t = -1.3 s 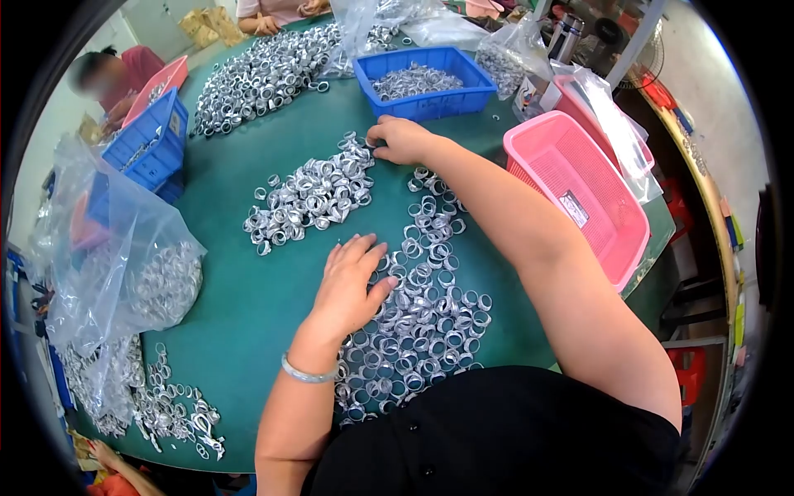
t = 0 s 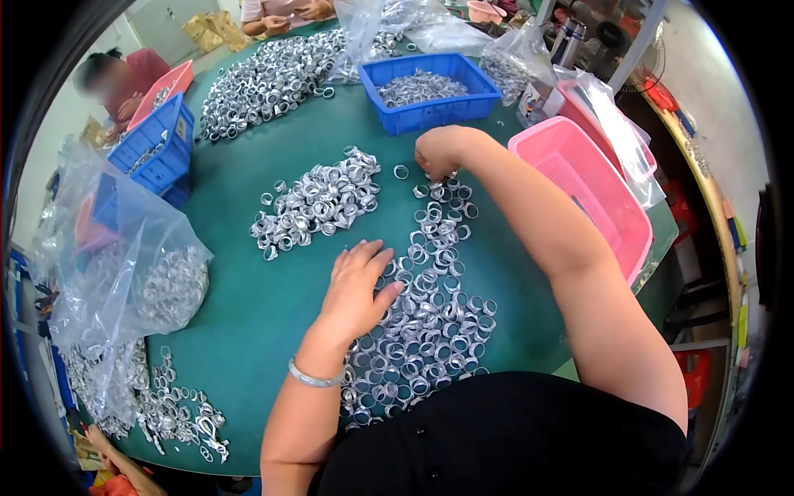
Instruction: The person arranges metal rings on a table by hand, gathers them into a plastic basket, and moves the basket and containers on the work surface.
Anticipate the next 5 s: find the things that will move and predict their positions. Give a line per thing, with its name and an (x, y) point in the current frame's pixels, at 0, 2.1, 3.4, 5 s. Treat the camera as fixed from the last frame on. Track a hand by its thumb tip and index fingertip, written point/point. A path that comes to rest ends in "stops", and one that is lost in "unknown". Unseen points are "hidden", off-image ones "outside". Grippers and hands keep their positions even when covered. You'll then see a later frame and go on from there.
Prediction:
right hand: (439, 180)/(437, 173) (401, 178)/(395, 169) (387, 170)/(382, 154) (401, 179)/(393, 171)

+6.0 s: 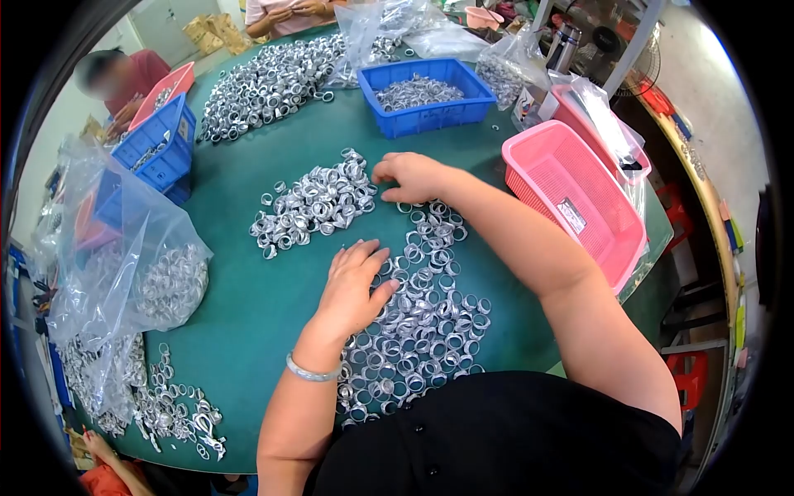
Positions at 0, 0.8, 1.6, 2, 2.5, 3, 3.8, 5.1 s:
right hand: (387, 198)/(380, 186) (368, 214)/(364, 195) (370, 209)/(373, 197) (375, 194)/(370, 192) (384, 210)/(381, 198) (374, 193)/(370, 182) (391, 222)/(388, 211) (363, 202)/(360, 191)

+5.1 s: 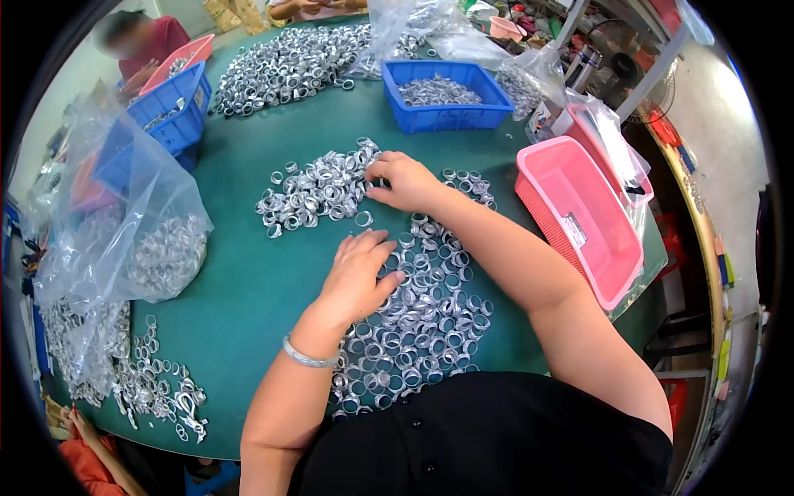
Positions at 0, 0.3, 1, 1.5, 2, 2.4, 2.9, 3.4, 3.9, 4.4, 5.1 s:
silver metal ring: (363, 218) (363, 218) (363, 218) (361, 220) (385, 242) hidden hidden hidden hidden hidden hidden
right hand: (376, 192)/(374, 180) (409, 223)/(406, 216) (416, 228)/(415, 220) (361, 216)/(363, 211) (393, 240)/(393, 235) (355, 211)/(352, 195) (368, 209)/(366, 200) (360, 206)/(360, 192) (388, 232)/(381, 231) (393, 172)/(394, 159) (390, 173)/(393, 160)

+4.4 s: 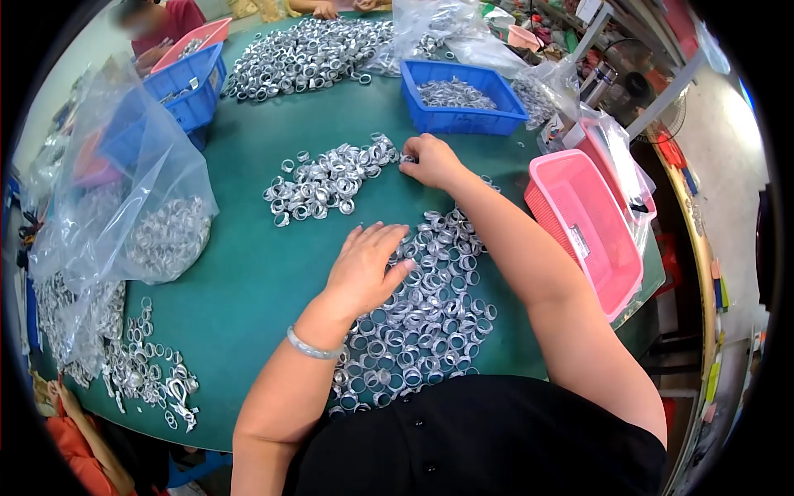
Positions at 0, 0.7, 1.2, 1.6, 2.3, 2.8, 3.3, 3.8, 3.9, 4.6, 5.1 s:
right hand: (406, 170)/(408, 157) (403, 170)/(407, 158) (403, 158)/(405, 146) (449, 174)/(446, 173) (393, 146)/(389, 143) (422, 171)/(421, 161) (387, 167)/(389, 159) (398, 169)/(403, 158) (394, 177)/(402, 162) (381, 167)/(378, 159) (381, 160)/(371, 146)

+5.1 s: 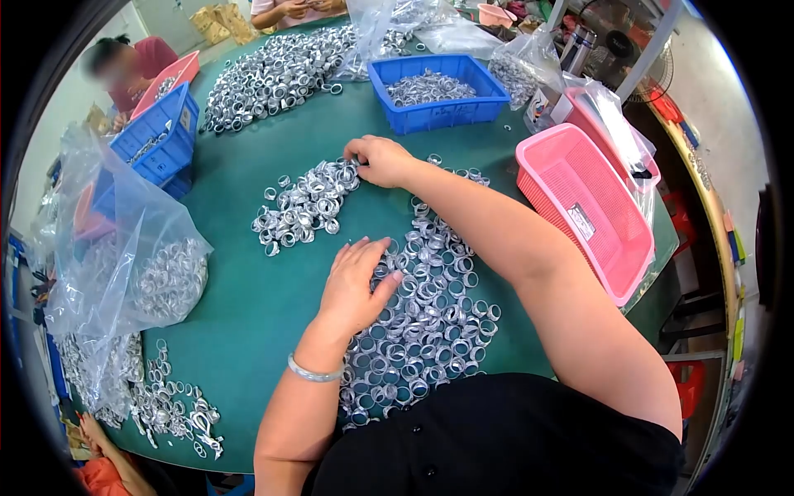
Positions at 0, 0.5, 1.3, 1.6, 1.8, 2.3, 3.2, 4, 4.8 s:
pink plastic basket: (587, 206) (587, 206) (587, 206) (587, 206) (587, 206) (587, 206) (587, 206) (587, 206) (611, 230)
right hand: (361, 172)/(349, 158) (414, 170)/(399, 165) (353, 184)/(340, 166) (355, 188)/(345, 171) (358, 185)/(354, 167) (413, 193)/(397, 186) (365, 202)/(365, 180) (404, 189)/(405, 172) (588, 268)/(588, 250)

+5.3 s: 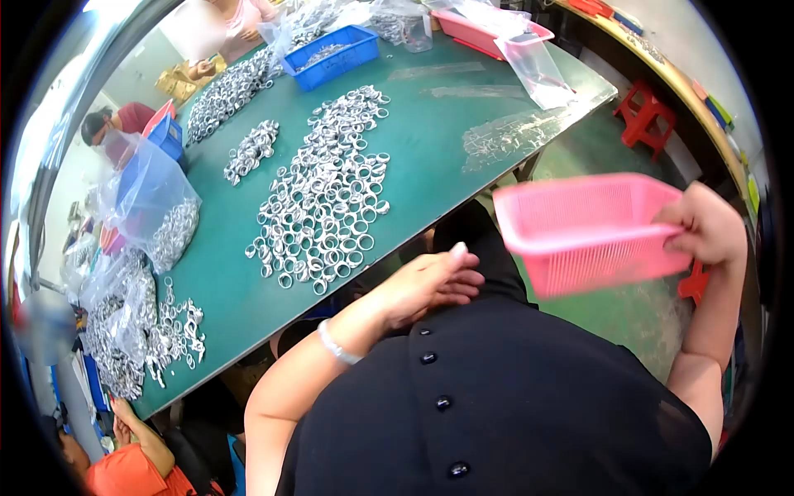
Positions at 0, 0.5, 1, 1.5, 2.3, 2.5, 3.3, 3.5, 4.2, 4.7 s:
pink plastic basket: (593, 233) (419, 275) (374, 303) (381, 304) (383, 305) (381, 299) (373, 311) (373, 308) (381, 291) (394, 281)
pile of silver metal rings: (323, 196) (323, 196) (324, 191) (319, 187) (305, 172) (322, 149) (319, 141) (319, 141) (335, 138) (331, 141)
left hand: (456, 241)/(472, 259) (369, 308)/(383, 305) (331, 347)/(331, 330) (332, 347)/(334, 327) (335, 350)/(338, 329) (335, 351)/(337, 328) (332, 354)/(331, 333) (332, 354)/(330, 335) (333, 343)/(336, 328) (339, 331)/(346, 318)
right hand: (670, 247)/(661, 230) (449, 281)/(436, 270) (265, 288)/(249, 268) (325, 282)/(302, 269) (335, 281)/(312, 269) (284, 218)/(269, 197) (321, 301)/(301, 287) (259, 259)/(247, 239) (329, 113)/(327, 98) (346, 130)/(343, 118)

